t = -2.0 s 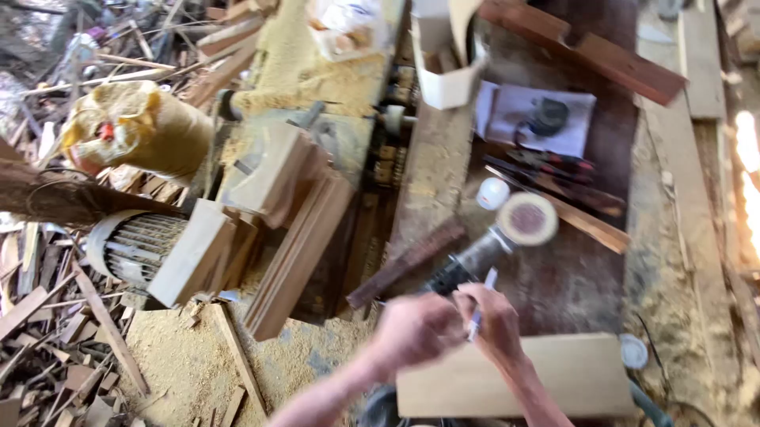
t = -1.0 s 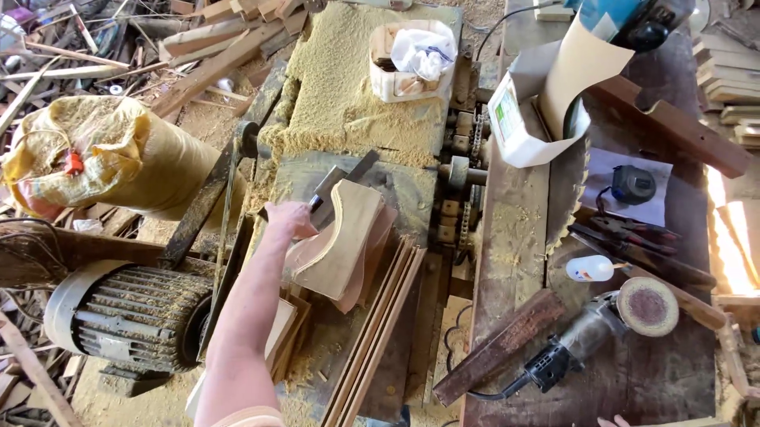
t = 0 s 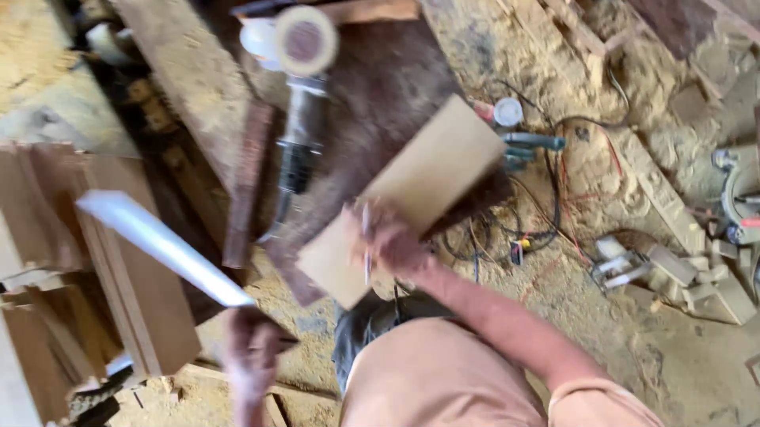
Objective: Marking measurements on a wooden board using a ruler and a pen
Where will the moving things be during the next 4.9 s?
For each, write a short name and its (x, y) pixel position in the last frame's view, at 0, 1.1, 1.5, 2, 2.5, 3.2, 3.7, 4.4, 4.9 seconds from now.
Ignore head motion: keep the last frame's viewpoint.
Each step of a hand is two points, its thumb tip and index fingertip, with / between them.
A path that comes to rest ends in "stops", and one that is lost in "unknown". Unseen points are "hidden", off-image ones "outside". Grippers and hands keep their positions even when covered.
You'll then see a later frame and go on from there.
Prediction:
pale wooden board: (401, 199) (397, 202) (374, 178) stops
metal try square ruler: (180, 257) (266, 241) (232, 211) (240, 217) (215, 291) (212, 315) (221, 303) stops
blue and white pen: (367, 243) (485, 154) (464, 129) (466, 128) (415, 204) (369, 272) (379, 235) (418, 216) (443, 202)
left hand: (269, 324)/(266, 318) (331, 286)/(319, 293) (303, 262)/(291, 272) (305, 265)/(295, 278) (301, 294)/(281, 296) (298, 315)/(279, 315) (303, 311)/(286, 310) stops
right hand: (356, 255)/(349, 219) (462, 147)/(474, 129) (448, 128)/(457, 105) (448, 127)/(457, 105) (410, 204)/(404, 187) (358, 284)/(337, 269) (365, 246)/(349, 223) (397, 220)/(392, 198) (421, 204)/(420, 181)

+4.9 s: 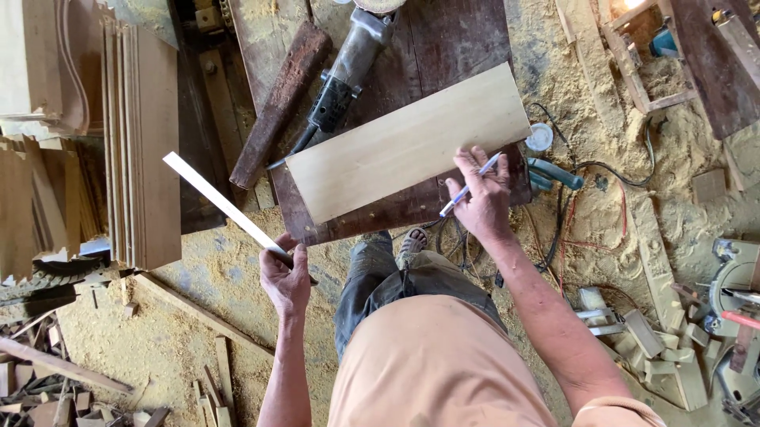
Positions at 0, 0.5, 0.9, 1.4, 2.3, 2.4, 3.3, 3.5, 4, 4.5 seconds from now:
metal try square ruler: (228, 209) (231, 210) (366, 214) (413, 206) (364, 162) (364, 162) (358, 167) stops
blue and white pen: (470, 184) (509, 163) (521, 170) (512, 164) (474, 138) (481, 134) (421, 139) (413, 129) (435, 149) (431, 161)
left hand: (300, 248)/(284, 240) (295, 257)/(286, 261) (349, 260)/(338, 235) (351, 259)/(358, 233) (296, 193)/(288, 185) (301, 193)/(290, 184) (305, 190)/(297, 195) stops
right hand: (447, 180)/(455, 156) (487, 156)/(501, 132) (498, 155)/(503, 138) (484, 155)/(490, 142) (458, 115)/(454, 103) (472, 112)/(463, 99) (398, 143)/(384, 142) (392, 132)/(380, 133) (411, 150)/(409, 152) (407, 161)/(404, 158)

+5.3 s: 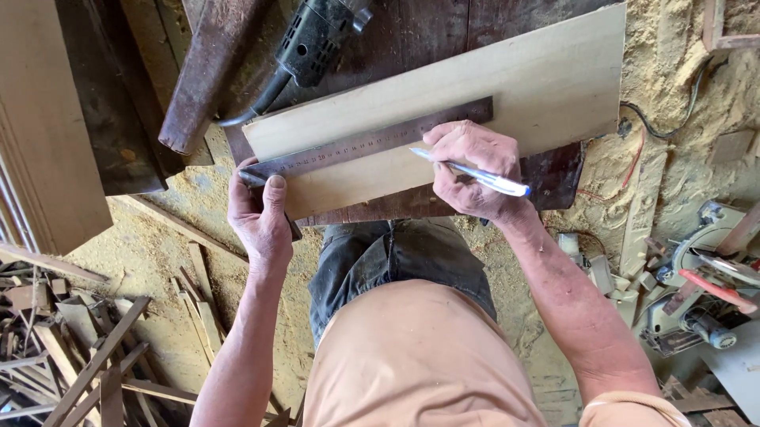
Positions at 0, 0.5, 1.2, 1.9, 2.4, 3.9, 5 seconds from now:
metal try square ruler: (360, 145) (360, 147) (360, 147) (361, 147) (360, 148) (358, 150) (563, 75)
blue and white pen: (471, 172) (476, 172) (483, 173) (481, 174) (480, 176) (519, 146) (717, 68)
left hand: (278, 175)/(258, 162) (278, 179)/(257, 162) (277, 178)/(256, 163) (276, 179)/(255, 163) (276, 177)/(255, 162) (271, 181)/(255, 170) (449, 115)/(461, 103)
right hand: (430, 163)/(432, 162) (433, 163)/(436, 159) (439, 158)/(443, 158) (439, 158)/(440, 156) (439, 157)/(440, 158) (508, 135)/(484, 116) (664, 45)/(685, 23)

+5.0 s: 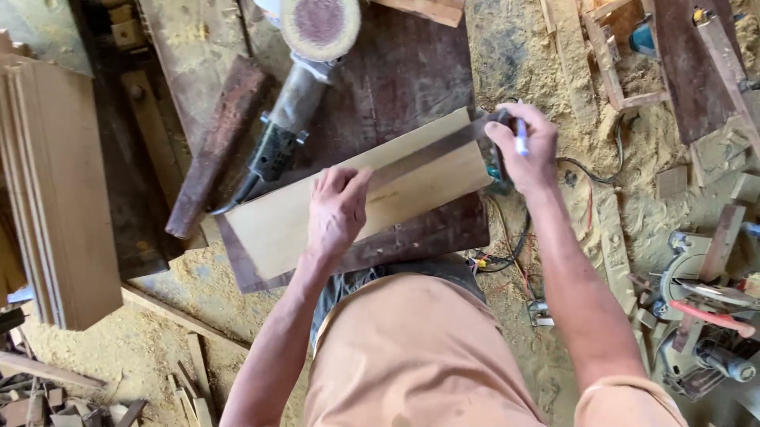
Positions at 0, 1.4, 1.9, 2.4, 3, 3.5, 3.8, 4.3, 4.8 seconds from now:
metal try square ruler: (430, 152) (397, 169) (402, 167) (406, 166) (380, 167) (382, 164) (379, 167) stops
blue and white pen: (521, 136) (503, 157) (512, 157) (511, 157) (493, 168) (410, 204) (412, 198) (413, 197) (422, 197)
left hand: (362, 185)/(369, 177) (331, 212)/(317, 194) (330, 210)/(318, 194) (334, 208)/(337, 199) (332, 209)/(331, 198) (333, 215)/(331, 198) (337, 219)/(331, 198) (337, 218)/(336, 205) (338, 169)/(374, 155)
right hand: (486, 127)/(495, 114) (481, 144)/(489, 129) (489, 147)/(494, 132) (490, 147)/(494, 131) (461, 156)/(455, 148) (379, 202)/(378, 202) (380, 199)/(380, 197) (382, 196)/(382, 197) (387, 194)/(384, 194)

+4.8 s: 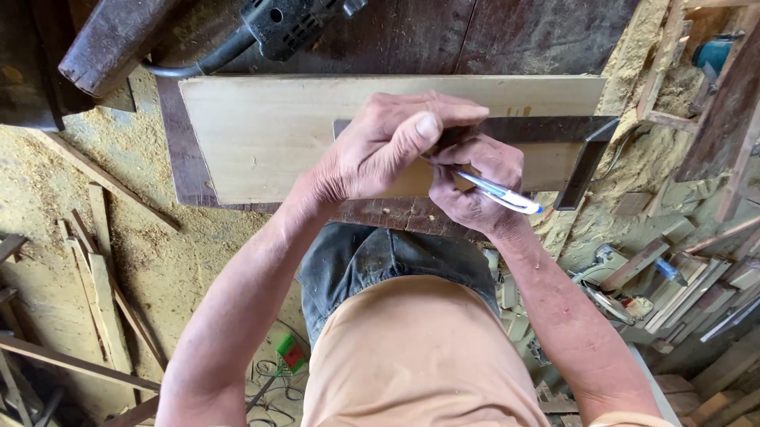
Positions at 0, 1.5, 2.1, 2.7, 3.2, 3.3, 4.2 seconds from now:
metal try square ruler: (489, 129) (489, 129) (489, 129) (492, 132) (494, 130) (494, 130) (601, 205)
blue and white pen: (489, 187) (475, 193) (475, 192) (590, 227) (609, 195) (609, 195) outside
left hand: (430, 124)/(479, 111) (441, 120)/(478, 107) (441, 120)/(478, 106) (443, 120)/(479, 105) (444, 115)/(478, 105) (444, 114)/(478, 105) (479, 407)/(522, 288)
right hand: (439, 159)/(438, 159) (439, 161)/(427, 158) (439, 163)/(426, 160) (584, 168)/(549, 161) (580, 157)/(588, 148) (579, 156)/(584, 149) (665, 325)/(693, 329)

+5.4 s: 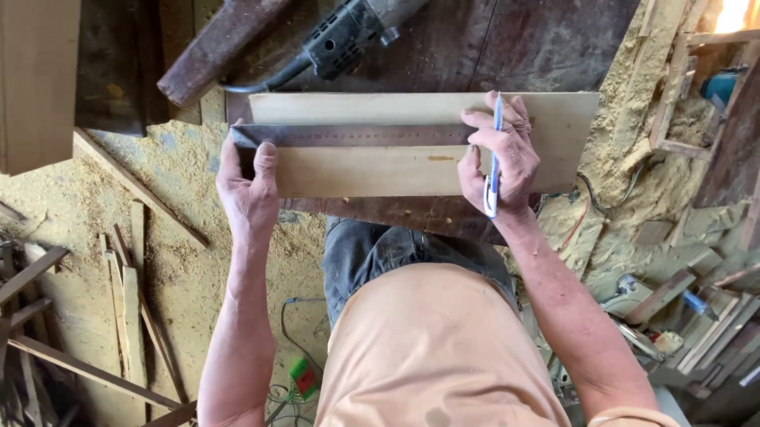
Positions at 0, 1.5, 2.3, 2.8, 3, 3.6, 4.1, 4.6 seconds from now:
blue and white pen: (494, 157) (499, 158) (502, 189) (503, 180) (494, 189) (474, 190) stops
left hand: (266, 143)/(249, 123) (277, 161)/(241, 139) (270, 153)/(245, 135) (271, 152)/(248, 139) stops
right hand: (469, 143)/(468, 145) (480, 136)/(472, 144) (477, 167)/(473, 156) (476, 157)/(480, 150) (460, 168)/(462, 165) (439, 166)/(439, 171) stops

